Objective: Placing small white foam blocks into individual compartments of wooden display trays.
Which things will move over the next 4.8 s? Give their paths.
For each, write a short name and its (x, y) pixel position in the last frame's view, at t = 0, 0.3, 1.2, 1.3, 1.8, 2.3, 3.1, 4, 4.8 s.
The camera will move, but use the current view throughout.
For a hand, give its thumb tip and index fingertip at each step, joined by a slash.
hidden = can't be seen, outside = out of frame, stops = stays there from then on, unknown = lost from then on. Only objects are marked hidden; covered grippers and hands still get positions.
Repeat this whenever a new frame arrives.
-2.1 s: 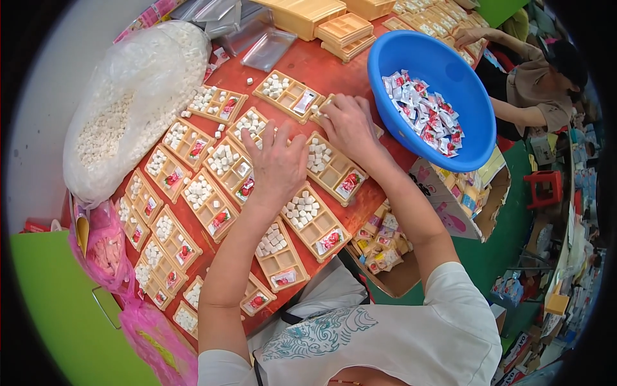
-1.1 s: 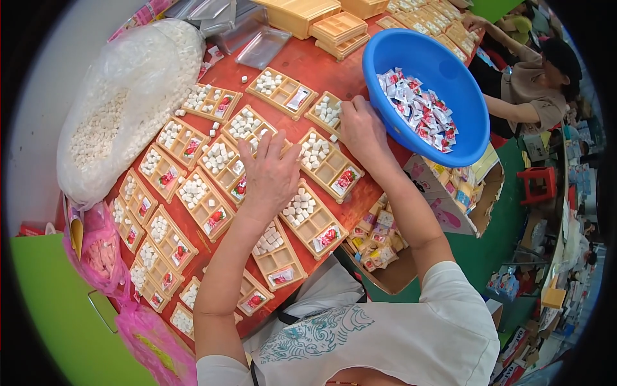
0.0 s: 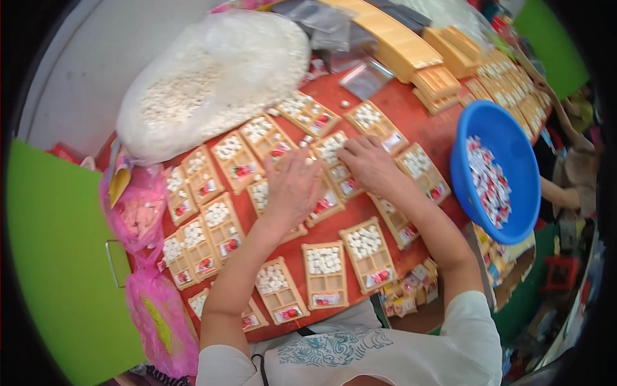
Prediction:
handful of white foam blocks: hidden hidden hidden hidden (324, 171) (385, 186) (376, 177) (350, 201) (322, 205)
left hand: (315, 181)/(317, 162) (257, 133)/(260, 122) (187, 110)/(188, 109) (173, 109)/(173, 103) (325, 166)/(329, 152) (397, 176)/(405, 173) (380, 162)/(386, 159) (346, 180)/(359, 180) (311, 189)/(329, 183)
right hand: (351, 165)/(341, 151) (356, 161)/(344, 146) (387, 193)/(377, 178) (385, 198)/(376, 183) (372, 191)/(368, 170) (399, 183)/(396, 167) (422, 155)/(421, 150) (357, 189)/(356, 184) (335, 176)/(331, 169)

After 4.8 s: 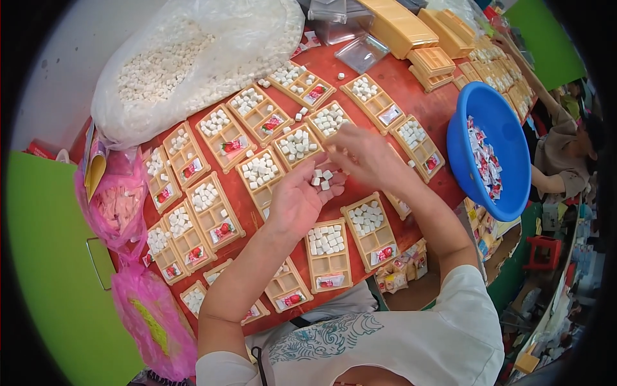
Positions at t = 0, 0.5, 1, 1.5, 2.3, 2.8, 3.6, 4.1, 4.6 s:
handful of white foam blocks: (322, 179) (308, 199) (300, 196) (307, 172) hidden hidden hidden hidden hidden
left hand: (310, 162)/(328, 156) (295, 179)/(314, 167) (291, 183)/(306, 169) (299, 154)/(319, 145) (332, 134)/(343, 126) (315, 153)/(327, 141) (277, 218)/(286, 195) (232, 265)/(234, 240) (280, 312)/(287, 291)
right hand: (335, 148)/(331, 140) (318, 193)/(314, 186) (318, 132)/(319, 128) (316, 177)/(316, 169) (371, 87)/(371, 83) (357, 79)/(357, 77) (358, 127)/(352, 118) (304, 205)/(280, 196) (355, 177)/(349, 169)

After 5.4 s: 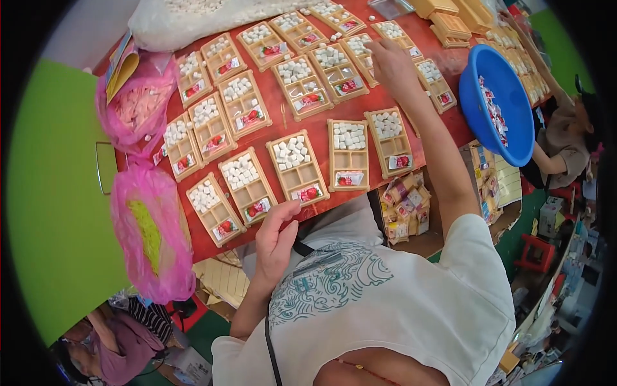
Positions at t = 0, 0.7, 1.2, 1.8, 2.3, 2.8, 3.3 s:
clear plastic tray lids: (390, 7) (390, 7) (390, 7) (390, 7) (394, 6) outside (324, 95)
left hand: (290, 224)/(296, 203) (292, 234)/(292, 214) (244, 223)/(242, 205) (273, 210)/(271, 188) (298, 193)/(302, 174) (309, 118)/(311, 97) (295, 99)/(323, 83)
right hand: (371, 58)/(364, 49) (298, 176)/(289, 144) (290, 164)/(279, 158) (318, 118)/(313, 106) (372, 22)/(379, 15) (379, 17)/(374, 10) (330, 154)/(329, 141)

